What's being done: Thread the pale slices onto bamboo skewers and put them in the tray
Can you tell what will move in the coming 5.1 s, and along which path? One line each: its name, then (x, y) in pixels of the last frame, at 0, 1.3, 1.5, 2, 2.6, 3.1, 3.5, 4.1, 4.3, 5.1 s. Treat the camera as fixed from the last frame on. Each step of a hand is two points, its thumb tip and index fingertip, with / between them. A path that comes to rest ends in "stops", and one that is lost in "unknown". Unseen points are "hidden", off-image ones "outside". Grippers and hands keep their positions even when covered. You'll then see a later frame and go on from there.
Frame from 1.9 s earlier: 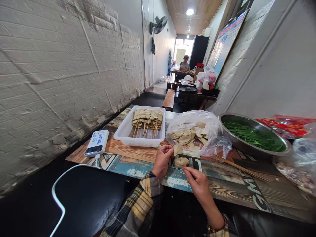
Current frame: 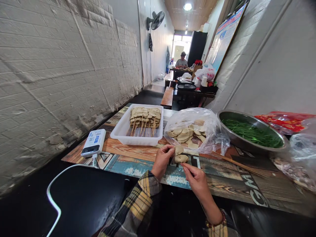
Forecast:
bamboo skewer with pale slices: (181, 160) (183, 160) (183, 159) (182, 159) (180, 157) (178, 157) (178, 157) (179, 158) (179, 159) (198, 160)
pale slice: (179, 150) (181, 149) (181, 151) (181, 151) (177, 147) (176, 147) (177, 148) (178, 151) (179, 151) (195, 153)
left hand: (176, 149)/(176, 150) (177, 150)/(177, 151) (178, 150)/(178, 150) (178, 149)/(181, 150) (176, 149)/(177, 146) (173, 146)/(174, 146) (175, 147)/(175, 148) (177, 149)/(177, 150) (178, 150)/(178, 151) (180, 139)/(181, 137)
right hand: (184, 167)/(180, 164) (185, 166)/(183, 171) (186, 165)/(183, 170) (185, 165)/(183, 171) (183, 167)/(181, 170) (183, 168)/(180, 172) (183, 168)/(181, 172) (181, 165)/(179, 170) (181, 165)/(180, 171) (201, 166)/(197, 170)

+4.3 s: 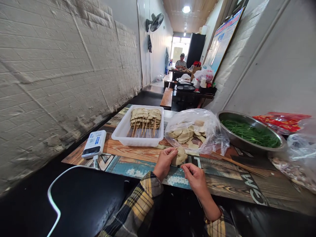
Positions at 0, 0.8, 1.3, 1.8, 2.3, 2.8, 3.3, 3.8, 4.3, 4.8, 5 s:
bamboo skewer with pale slices: (181, 159) (199, 160) (200, 158) (200, 158) (193, 163) (188, 166) stops
pale slice: (180, 152) (196, 153) (198, 151) (198, 151) (191, 156) (186, 160) stops
pale slice: hidden hidden (181, 134) (184, 140) (180, 144) (178, 146) stops
left hand: (179, 151)/(179, 151) (181, 139)/(182, 138) (180, 136)/(180, 135) (185, 140)/(179, 140) (180, 147)/(178, 144) (178, 149)/(176, 145) (178, 149)/(177, 146) (178, 148)/(177, 148) (177, 149)/(177, 148) (179, 150)/(178, 150) (179, 151)/(178, 150)
right hand: (183, 166)/(181, 171) (203, 166)/(198, 170) (204, 166)/(200, 170) (204, 166)/(200, 170) (199, 170)/(195, 175) (194, 173)/(191, 177) stops

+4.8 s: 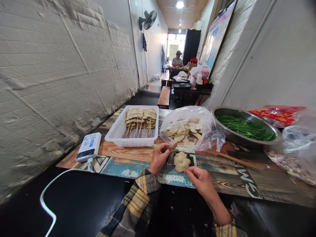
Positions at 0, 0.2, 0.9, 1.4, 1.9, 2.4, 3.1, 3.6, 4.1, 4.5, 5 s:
bamboo skewer with pale slices: (182, 163) (182, 163) (181, 164) (180, 165) (181, 164) (181, 164) (181, 163) (182, 163) (177, 161) (173, 158) (175, 159)
right hand: (186, 170)/(185, 175) (187, 171)/(185, 176) (186, 172)/(185, 176) (186, 173)/(184, 176) (186, 172)/(184, 176) (186, 172)/(184, 175) (186, 171)/(184, 175) (186, 170)/(184, 174) (182, 169)/(179, 172) (179, 171)/(177, 172) (182, 170)/(180, 173)

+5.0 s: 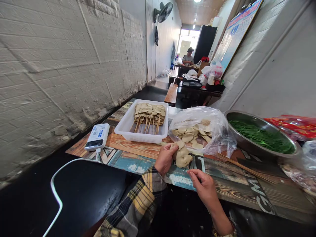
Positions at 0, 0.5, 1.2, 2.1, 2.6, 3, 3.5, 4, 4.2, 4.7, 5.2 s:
bamboo skewer with pale slices: (183, 159) (184, 161) (205, 155) (221, 154) (216, 157) (195, 165) (191, 166) stops
pale slice: (180, 145) (182, 147) (203, 143) (221, 143) (215, 146) (190, 152) (185, 155) stops
pale slice: hidden hidden hidden (199, 139) (190, 143) (179, 146) (179, 143) (178, 144) (178, 144) (178, 144) (180, 147)
left hand: (180, 146)/(180, 147) (182, 148)/(180, 151) (187, 141)/(185, 139) (197, 140)/(196, 141) (190, 144)/(186, 140) (182, 145)/(177, 137) (179, 145)/(176, 144) (178, 145)/(175, 144) (178, 146)/(175, 144) (178, 147)/(176, 146) (182, 149)/(179, 148)
right hand: (191, 173)/(187, 175) (190, 172)/(187, 176) (210, 167)/(203, 167) (228, 167)/(217, 167) (222, 170)/(213, 170) (205, 176)/(198, 179) (200, 179)/(195, 181) (198, 179)/(194, 181) stops

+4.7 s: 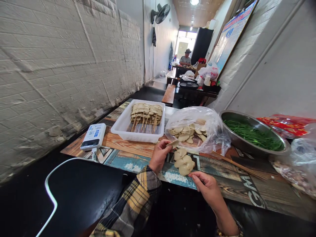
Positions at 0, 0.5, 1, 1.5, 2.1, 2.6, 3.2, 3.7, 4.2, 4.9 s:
pale slice: (174, 143) (176, 146) (176, 146) (175, 147) (176, 148) (177, 148) (178, 146) stops
left hand: (174, 145)/(172, 145) (177, 147)/(175, 146) (174, 146)/(172, 145) (173, 145)/(172, 145) (175, 146)/(173, 147) (175, 146)/(173, 146) (177, 147)/(175, 144) (180, 148)/(179, 148) stops

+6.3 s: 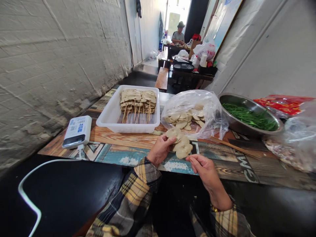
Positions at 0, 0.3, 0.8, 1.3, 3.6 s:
bamboo skewer with pale slices: (181, 145) (180, 145) (180, 145) (179, 146) (134, 98)
left hand: (178, 139)/(179, 134) (178, 139)/(178, 134) (174, 135)/(176, 133) (174, 135)/(175, 134) (168, 135)/(173, 136)
right hand: (190, 158)/(186, 160) (189, 158)/(185, 160) (189, 160)/(184, 161) (187, 160)/(182, 162) (138, 106)/(139, 112)

